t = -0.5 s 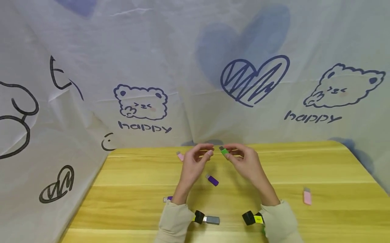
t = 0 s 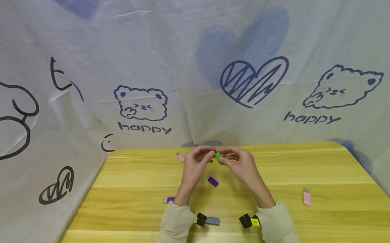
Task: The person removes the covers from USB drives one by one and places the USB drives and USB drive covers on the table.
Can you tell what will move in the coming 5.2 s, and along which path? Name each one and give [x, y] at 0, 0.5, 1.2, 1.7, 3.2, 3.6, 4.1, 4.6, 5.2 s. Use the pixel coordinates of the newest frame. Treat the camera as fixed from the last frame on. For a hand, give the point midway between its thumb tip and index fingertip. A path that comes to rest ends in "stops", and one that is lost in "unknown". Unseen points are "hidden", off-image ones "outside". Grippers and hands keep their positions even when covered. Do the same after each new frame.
clear USB cover: [215, 151] [213, 153] [198, 149] [199, 151] [202, 154] [204, 156] [212, 156] stops
left hand: [211, 149] [209, 150] [196, 145] [197, 147] [200, 150] [202, 153] [210, 152] stops
right hand: [216, 154] [213, 155] [213, 157] [216, 155] [219, 153] [225, 147] [240, 149] [243, 150] [243, 150]

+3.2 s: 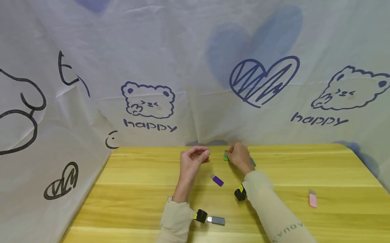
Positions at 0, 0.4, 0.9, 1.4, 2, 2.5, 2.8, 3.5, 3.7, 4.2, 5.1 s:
clear USB cover: [209, 153] [211, 155] [218, 156] [219, 156] stops
gray USB drive: [252, 162] [252, 162] [252, 162] [252, 162] [252, 162] [252, 162] [252, 162] [251, 160] [252, 160] [254, 159] [248, 153]
clear USB cover: hidden hidden [249, 157] [249, 157] [249, 157] [249, 157] [249, 157] [249, 157] [248, 157] [251, 157] [244, 149]
left hand: [207, 149] [208, 152] [216, 152] [216, 153] [215, 153] [213, 151] [210, 152] [208, 154] [208, 154] [206, 154] [209, 153]
right hand: [224, 152] [231, 147] [246, 149] [249, 150] [249, 151] [246, 151] [245, 153] [246, 157] [246, 158] [249, 157] [243, 150]

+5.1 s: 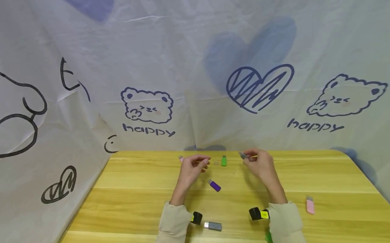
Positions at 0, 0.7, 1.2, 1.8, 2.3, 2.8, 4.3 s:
gray USB drive: [245, 157] [222, 161] [219, 163] [217, 164] [217, 163] [218, 163] [240, 160]
clear USB cover: [241, 154] [218, 158] [216, 159] [214, 160] [212, 159] [213, 159] [203, 155]
left hand: [207, 157] [213, 156] [212, 156] [210, 155] [210, 155] [210, 154] [200, 151]
right hand: [240, 155] [220, 159] [216, 160] [215, 160] [215, 161] [216, 161] [237, 155]

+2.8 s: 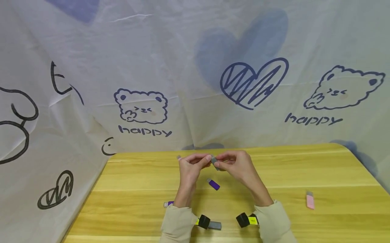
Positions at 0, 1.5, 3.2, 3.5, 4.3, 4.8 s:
gray USB drive: [215, 162] [238, 158] stops
clear USB cover: [210, 157] [199, 154] [231, 157] [231, 159] stops
left hand: [207, 153] [197, 150] [228, 155] [229, 156] [230, 155] [224, 151]
right hand: [213, 159] [235, 152] [271, 157] [279, 158] [294, 161] [304, 169]

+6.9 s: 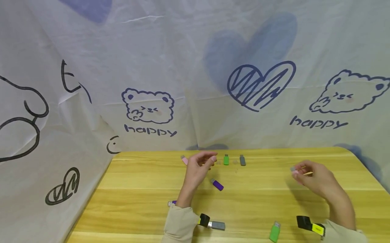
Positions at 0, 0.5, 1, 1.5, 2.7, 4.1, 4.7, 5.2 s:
pink USB drive: [297, 175] [273, 164] [247, 163] [234, 166] [233, 167] [259, 158] [261, 160] [261, 161]
clear USB cover: [293, 169] [270, 159] [243, 158] [231, 161] [228, 162] [218, 158] [217, 159] [224, 163]
left hand: [214, 154] [217, 155] [222, 157] [226, 158] [225, 158] [214, 154] [213, 154] [220, 159]
right hand: [285, 169] [264, 159] [241, 159] [230, 162] [229, 164] [255, 153] [256, 155] [260, 156]

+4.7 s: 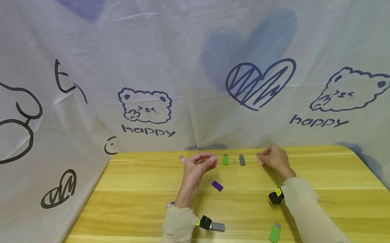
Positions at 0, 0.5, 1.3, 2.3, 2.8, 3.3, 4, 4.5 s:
clear USB cover: [216, 159] [223, 164] [252, 160] stops
left hand: [212, 155] [219, 160] [248, 157] [250, 158] [245, 148] [224, 151] [196, 147] [189, 148]
right hand: [255, 154] [260, 156] [288, 160] [293, 161] [285, 158] [264, 157] [222, 166] [209, 175]

